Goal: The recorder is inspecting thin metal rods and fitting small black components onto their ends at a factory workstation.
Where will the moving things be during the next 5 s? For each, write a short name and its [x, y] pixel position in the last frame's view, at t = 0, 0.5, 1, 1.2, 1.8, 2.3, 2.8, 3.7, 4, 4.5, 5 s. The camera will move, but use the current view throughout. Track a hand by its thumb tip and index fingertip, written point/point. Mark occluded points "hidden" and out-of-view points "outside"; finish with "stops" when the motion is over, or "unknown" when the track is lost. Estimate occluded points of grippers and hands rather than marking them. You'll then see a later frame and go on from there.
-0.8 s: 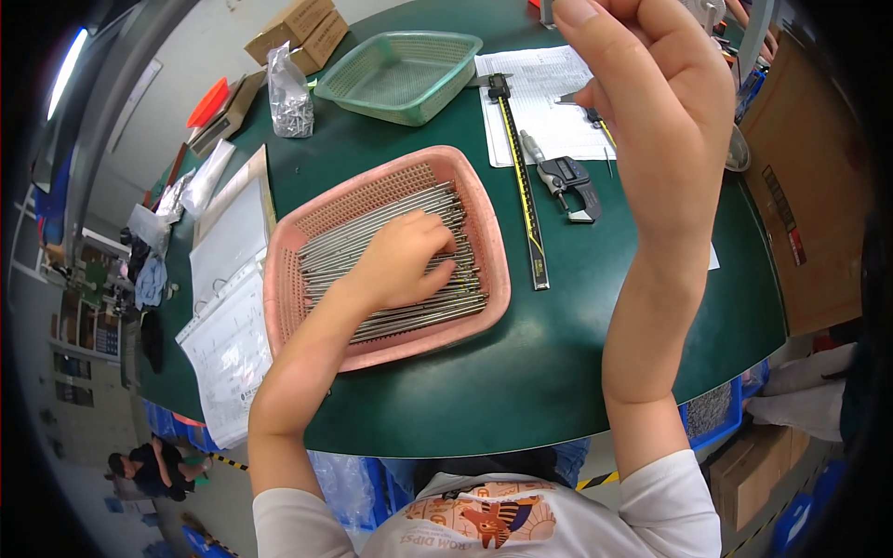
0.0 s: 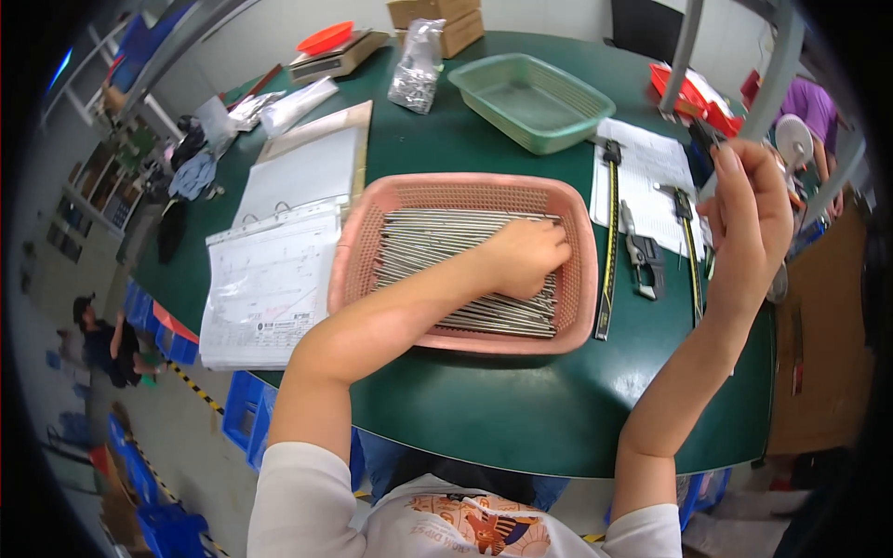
small black metal-tipped component: [705, 137] [649, 175] [567, 236] [564, 234] [552, 231] [574, 252] [550, 242] [543, 230] [541, 229] [538, 228] [512, 229]
thin silver metal rod: hidden [532, 192] [512, 212] [514, 214] [523, 225] [531, 235] [507, 226] [482, 211] [484, 212] [484, 213] [468, 214]
left hand: [538, 267]/[548, 260] [529, 216]/[534, 198] [510, 229]/[520, 207] [510, 231]/[522, 208] [519, 240]/[525, 220] [517, 252]/[526, 229] [496, 244]/[507, 205] [476, 236]/[473, 206] [478, 238]/[474, 210] [479, 240]/[474, 202] [459, 225]/[450, 193]
right hand: [726, 153]/[717, 149] [638, 188]/[639, 168] [549, 232]/[555, 213] [547, 229]/[552, 212] [548, 236]/[568, 247] [544, 246]/[566, 244] [548, 247]/[567, 234] [554, 240]/[571, 236] [549, 245]/[572, 233] [550, 247]/[571, 235] [527, 245]/[550, 241]

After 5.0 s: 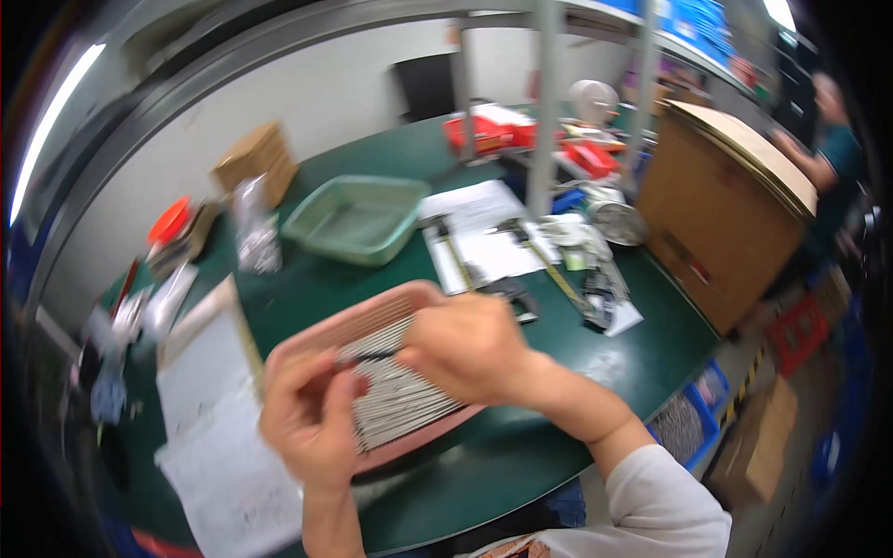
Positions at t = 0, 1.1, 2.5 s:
left hand: [340, 374]/[320, 354] [292, 364]/[278, 343] [288, 350]/[281, 325]
right hand: [396, 361]/[410, 348] [349, 362]/[359, 343] [301, 352]/[313, 332]

